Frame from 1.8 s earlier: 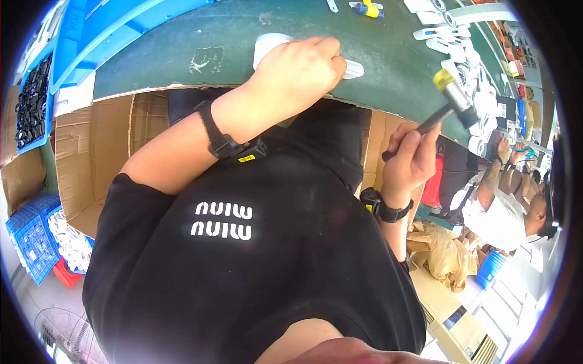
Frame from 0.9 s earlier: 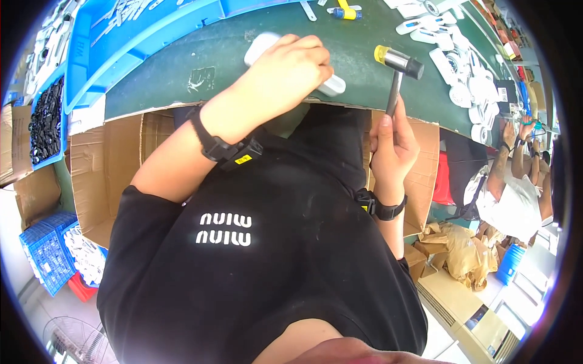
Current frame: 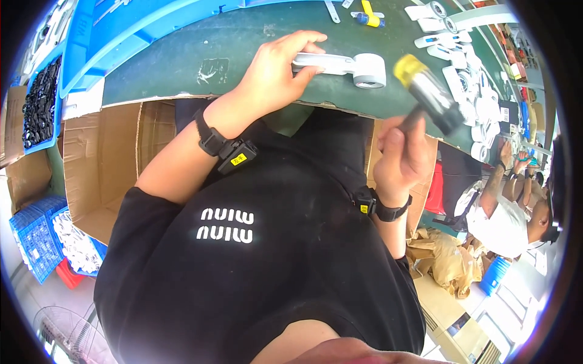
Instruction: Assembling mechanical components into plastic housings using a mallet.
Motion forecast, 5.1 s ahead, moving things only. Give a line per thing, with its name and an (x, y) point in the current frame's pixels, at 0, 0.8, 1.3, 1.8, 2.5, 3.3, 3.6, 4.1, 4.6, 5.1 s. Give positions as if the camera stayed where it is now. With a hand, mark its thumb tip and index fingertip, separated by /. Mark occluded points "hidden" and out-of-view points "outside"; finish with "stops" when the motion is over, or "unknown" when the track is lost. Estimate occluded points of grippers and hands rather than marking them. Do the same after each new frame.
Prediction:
mallet with yellow and black head: (417, 113) (374, 91) (439, 107) (381, 91) (432, 114) (411, 87) (346, 75) (297, 71) (349, 44) (340, 48)
white plastic housing: (342, 66) (340, 67) (345, 68) (342, 69) (344, 69) (100, 163) (136, 165) hidden hidden hidden
white plastic housing: hidden hidden hidden (397, 57) (397, 57) (389, 68) (313, 69) (257, 52) (249, 54) (270, 66)
left hand: (317, 67)/(325, 38) (315, 68)/(323, 60) (316, 69)/(324, 61) (317, 69)/(325, 62) (317, 69)/(325, 56) (83, 167)/(90, 164) (130, 158)/(130, 163) (158, 152)/(154, 154) (202, 63)/(196, 51) (248, 76)/(251, 52)
right hand: (386, 123)/(401, 96) (388, 118)/(400, 95) (397, 121)/(415, 97) (378, 118)/(388, 93) (396, 124)/(407, 101) (391, 85)/(391, 82) (326, 82)/(328, 92) (284, 81)/(279, 83) (329, 46)/(327, 43) (312, 68)/(317, 52)

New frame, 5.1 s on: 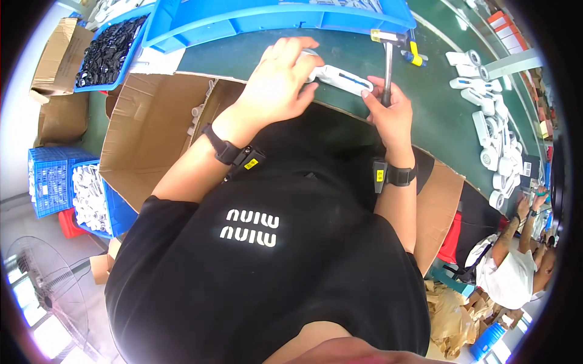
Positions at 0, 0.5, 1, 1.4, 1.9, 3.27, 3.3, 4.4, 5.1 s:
mallet with yellow and black head: (387, 77) (381, 75) (390, 79) (383, 79) (400, 78) (389, 68) (387, 68) (431, 98) (405, 108)
flat gray strip: hidden hidden hidden hidden hidden (350, 78) (350, 78) (359, 82) (361, 82)
left hand: (313, 82)/(320, 62) (348, 89)/(350, 82) (353, 96)/(352, 91) (338, 35)/(340, 29) outside (342, 83)/(338, 72) (343, 83)/(338, 73) (347, 82)/(349, 80) (346, 82)/(353, 75)
right hand: (363, 89)/(368, 78) (360, 84)/(361, 87) (370, 92)/(369, 94) (359, 97)/(363, 90) (373, 92)/(373, 84) (368, 77)/(368, 81) (367, 77)/(368, 81) (413, 118)/(426, 92) (400, 126)/(407, 103)

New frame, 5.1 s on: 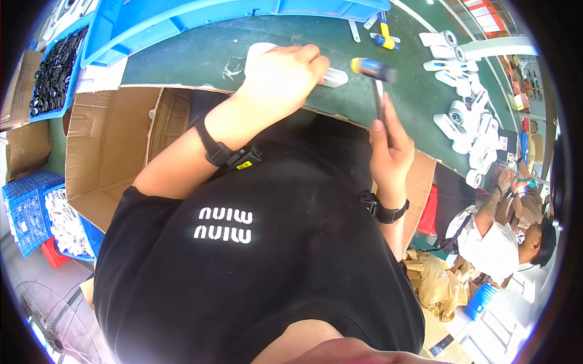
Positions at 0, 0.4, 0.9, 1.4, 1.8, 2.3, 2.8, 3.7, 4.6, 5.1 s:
mallet with yellow and black head: (380, 100) (376, 106) (385, 99) (374, 97) (412, 103) (353, 94) (395, 95) (385, 97) (399, 84) (399, 76)
white plastic housing: (297, 68) (329, 69) (335, 76) (332, 76) (339, 77) (334, 75) (285, 66) (289, 64) stops
flat gray strip: (330, 75) (317, 72) (313, 72) (318, 72) (320, 74) (311, 72) hidden hidden hidden hidden
left hand: (312, 75)/(320, 67) (299, 84)/(321, 78) (316, 82)/(315, 54) (313, 82)/(315, 74) (315, 83)/(313, 71) (312, 82)/(309, 58) (327, 79)/(343, 53) outside (346, 74)/(354, 59) (326, 60)/(336, 45)
right hand: (374, 121)/(382, 95) (370, 124)/(379, 98) (370, 120)/(373, 92) (378, 123)/(386, 97) (381, 122)/(396, 95) (363, 115)/(369, 87) (388, 112)/(393, 91) (372, 111)/(367, 101) (365, 87)/(367, 67) (353, 75)/(360, 69)

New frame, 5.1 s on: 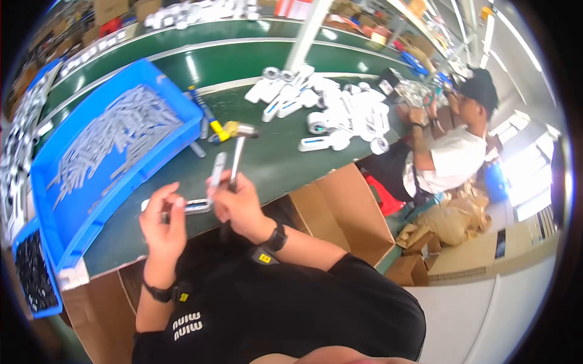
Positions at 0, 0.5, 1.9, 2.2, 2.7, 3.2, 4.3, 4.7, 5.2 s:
mallet with yellow and black head: (237, 161) (225, 166) (212, 176) (211, 175) (241, 169) (265, 186) (220, 175) (230, 159) (199, 204)
white plastic housing: (180, 207) (178, 204) (193, 201) (190, 199) (190, 201) (190, 201) (185, 187) (188, 186) (185, 190)
flat gray strip: (217, 172) (190, 202) (200, 198) (203, 196) (205, 196) (206, 195) (171, 204) (173, 204) (168, 214)
left hand: (184, 200)/(181, 186) (192, 204)/(186, 199) (195, 209)/(186, 205) (203, 207)/(196, 200) (197, 206)/(195, 204) (196, 205)/(196, 204) (175, 213)/(170, 207) (176, 212)/(172, 208) (177, 211)/(157, 203)
right hand: (208, 191)/(211, 181) (213, 195)/(213, 197) (211, 191)/(215, 191) (210, 190)/(217, 191) (246, 189)/(239, 168) (264, 204)/(258, 184) (232, 203)/(218, 176) (232, 192)/(222, 171) (224, 211)/(205, 199)

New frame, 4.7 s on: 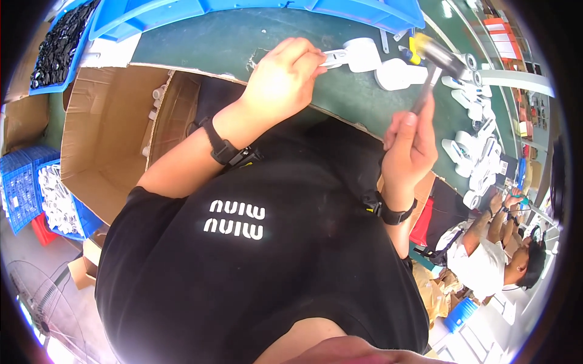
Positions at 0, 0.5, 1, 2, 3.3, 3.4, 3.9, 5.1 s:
mallet with yellow and black head: (426, 89) (352, 85) (416, 97) (391, 75) (413, 89) (406, 81) (421, 92) (432, 103)
white plastic housing: (402, 75) (402, 75) (402, 75) (374, 76) (370, 78) (361, 76) stops
flat gray strip: (325, 57) (309, 61) hidden hidden hidden hidden hidden hidden
left hand: (318, 67)/(321, 60) (321, 67)/(312, 40) (298, 50)/(299, 41) (125, 147)/(124, 150) (99, 92)/(100, 98) (46, 61)/(46, 61) outside outside
right hand: (397, 112)/(407, 87) (368, 116)/(366, 88) (395, 117)/(403, 96) (383, 98)/(392, 67) (394, 101)/(389, 92) (396, 98)/(389, 90) (406, 105)/(401, 91) (408, 105)/(407, 115)

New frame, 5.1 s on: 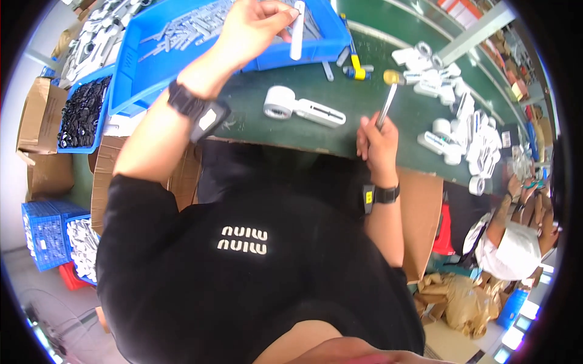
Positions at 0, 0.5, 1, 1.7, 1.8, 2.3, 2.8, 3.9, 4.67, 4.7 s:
mallet with yellow and black head: (386, 106) (380, 102) (364, 97) (357, 102) (355, 101) (353, 101) (396, 146) (367, 138) (369, 131) (370, 131)
white plastic housing: (303, 108) (303, 108) (307, 108) (306, 109) (307, 109) (306, 108) (307, 109) (328, 106) stops
flat gray strip: (298, 31) (330, 98) (325, 107) (324, 110) (324, 109) (328, 112) (331, 114) (315, 111) stops
left hand: (292, 11)/outside (314, 101)/(311, 84) (312, 112)/(310, 101) (312, 114)/(309, 104) (313, 113)/(310, 104) (318, 118)/(322, 110) (318, 116)/(319, 112) (313, 119)/(322, 104) (324, 118)/(319, 91) (323, 118)/(318, 91)
right hand: (364, 118)/(367, 127) (352, 106)/(347, 108) (345, 107)/(345, 115) (341, 114)/(343, 114) (339, 114)/(341, 115) (338, 114)/(341, 115) (378, 162)/(384, 138) (365, 158)/(370, 137) (362, 150)/(369, 125) (364, 149)/(370, 124)

